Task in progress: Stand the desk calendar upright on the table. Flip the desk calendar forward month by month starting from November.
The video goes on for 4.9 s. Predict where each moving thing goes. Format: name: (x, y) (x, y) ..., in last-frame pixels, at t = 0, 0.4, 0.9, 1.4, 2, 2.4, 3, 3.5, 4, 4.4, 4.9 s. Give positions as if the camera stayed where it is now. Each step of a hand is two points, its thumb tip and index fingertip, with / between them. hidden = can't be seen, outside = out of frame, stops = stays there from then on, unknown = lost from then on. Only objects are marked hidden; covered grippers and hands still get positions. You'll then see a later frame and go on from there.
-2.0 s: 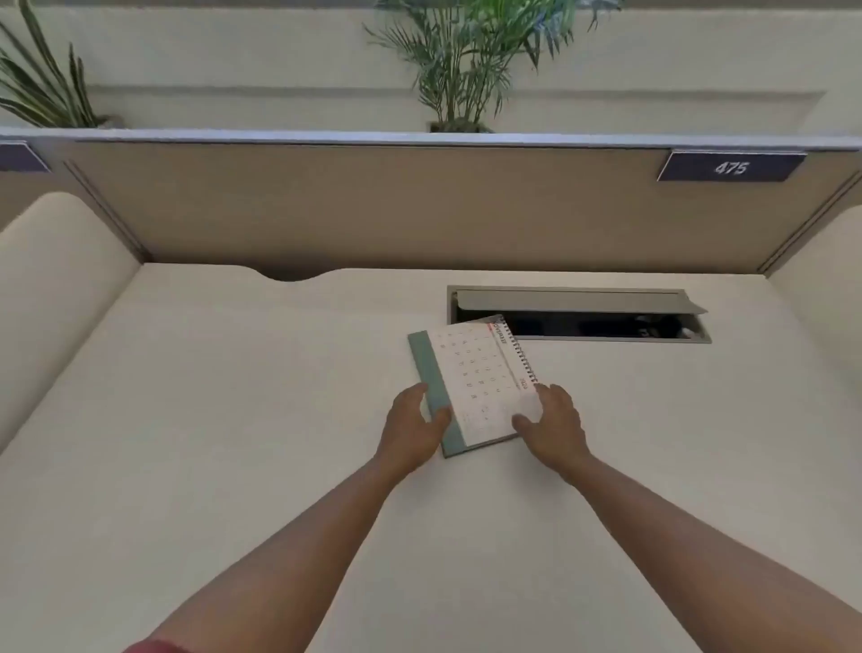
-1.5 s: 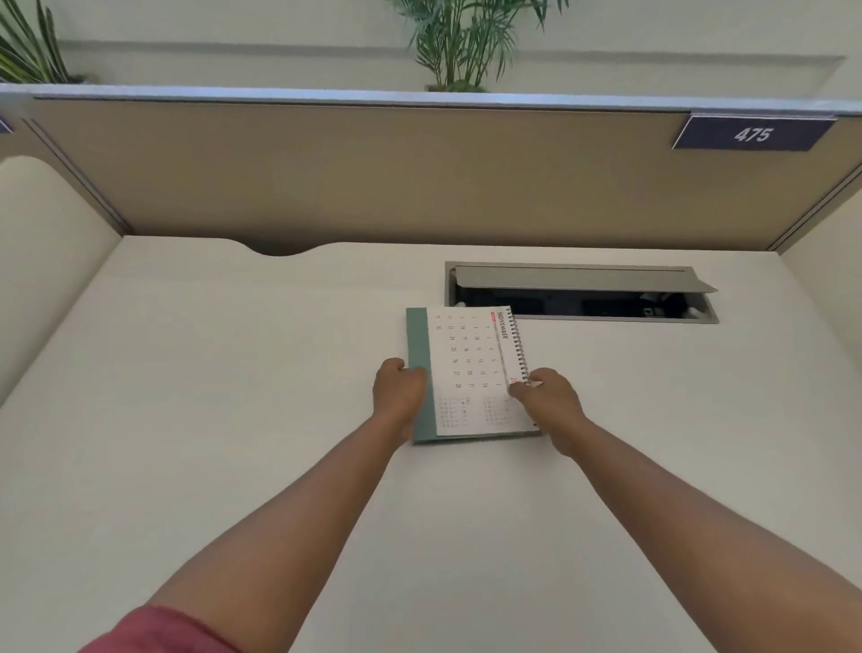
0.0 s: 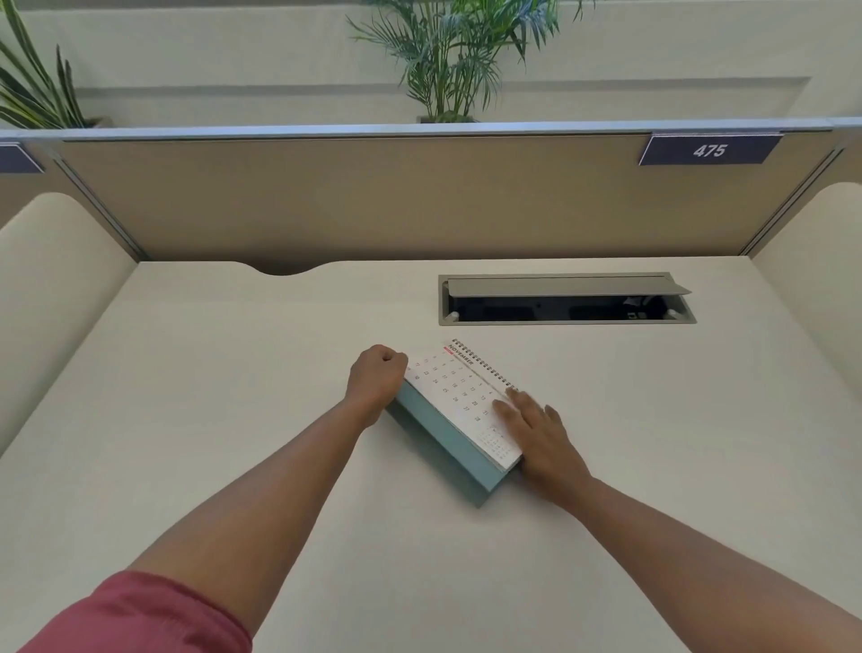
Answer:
spiral-bound desk calendar: (458, 416) (465, 389) (464, 369) (468, 375) (464, 389) (461, 385) (461, 381) (461, 390) (465, 394) (465, 392) (466, 401)
left hand: (399, 356)/(401, 364) (389, 366)/(398, 371) (392, 392)/(398, 365) (399, 426)/(401, 384) (398, 432)/(406, 400) (394, 428)/(390, 393) (383, 423)/(392, 388) (360, 413)/(370, 401) (394, 390)/(372, 407) (397, 405)/(378, 407) (360, 419)/(376, 400)
right hand: (512, 448)/(501, 402) (549, 401)/(546, 390) (536, 407)/(532, 390) (529, 422)/(515, 378) (526, 425)/(525, 403) (525, 434)/(532, 418) (524, 419)/(538, 425) (543, 407)/(537, 415) (528, 409)/(534, 408) (530, 409)/(537, 407) (550, 399)/(541, 408)

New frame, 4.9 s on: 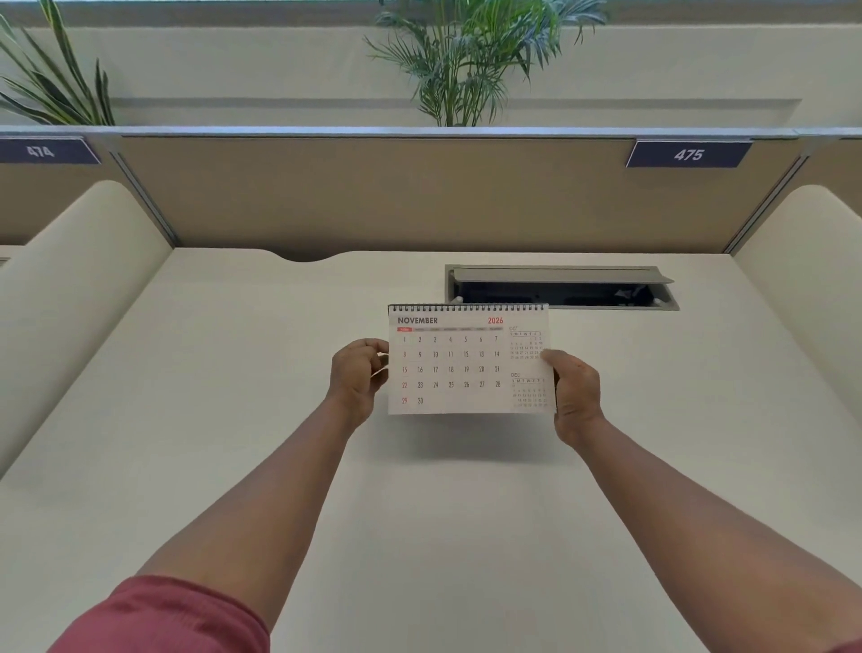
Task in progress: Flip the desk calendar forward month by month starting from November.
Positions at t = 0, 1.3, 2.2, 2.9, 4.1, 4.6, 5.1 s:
spiral-bound desk calendar: (469, 358) (468, 346) (473, 349) (469, 341) (473, 353) (470, 341) (470, 346)
left hand: (376, 372)/(390, 356) (398, 297)/(386, 315) (380, 328)/(386, 307) (399, 297)/(396, 310) (387, 326)/(396, 313) (404, 293)/(404, 319) (404, 293)/(404, 312)
right hand: (541, 356)/(533, 365) (533, 357)/(534, 355) (547, 341)/(532, 344) (544, 343)/(537, 343) (546, 350)/(528, 350) (560, 344)/(538, 360) (532, 364)/(534, 351)

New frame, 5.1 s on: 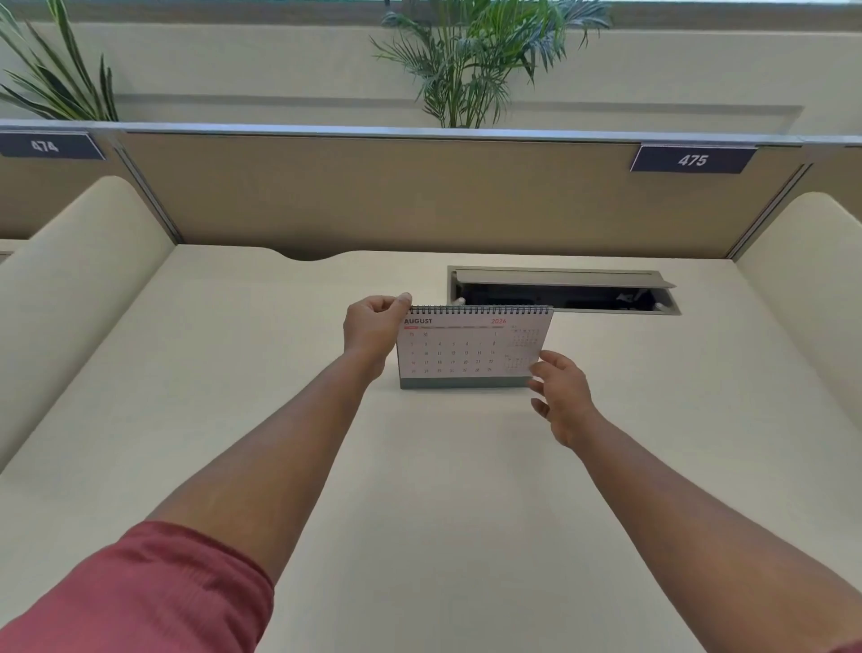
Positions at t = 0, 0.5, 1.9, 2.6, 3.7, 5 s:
left hand: (407, 293)/(407, 313) (409, 291)/(407, 315) (377, 345)/(400, 320) (403, 296)/(399, 319) (406, 292)/(408, 316) (403, 323)/(404, 310)
right hand: (534, 367)/(536, 354) (523, 371)/(524, 348) (544, 357)/(547, 366) (565, 350)/(538, 357) (533, 368)/(536, 355) (555, 353)/(544, 353)

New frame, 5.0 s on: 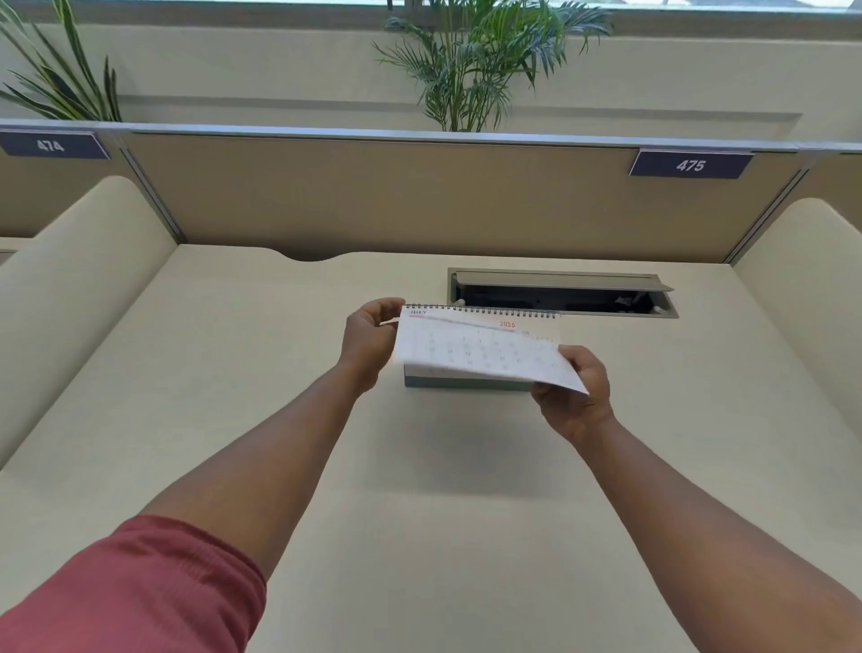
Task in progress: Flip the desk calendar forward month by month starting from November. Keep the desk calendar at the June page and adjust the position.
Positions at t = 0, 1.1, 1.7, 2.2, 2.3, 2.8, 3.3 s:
left hand: (404, 323)/(404, 310) (408, 293)/(404, 326) (385, 309)/(431, 338) (391, 325)/(436, 340) (393, 322)/(435, 336) (396, 321)/(429, 332) (385, 321)/(420, 345)
right hand: (553, 354)/(543, 353) (544, 354)/(542, 338) (566, 332)/(523, 346) (554, 344)/(518, 353) (552, 342)/(517, 348) (548, 334)/(514, 340) (552, 341)/(523, 346)

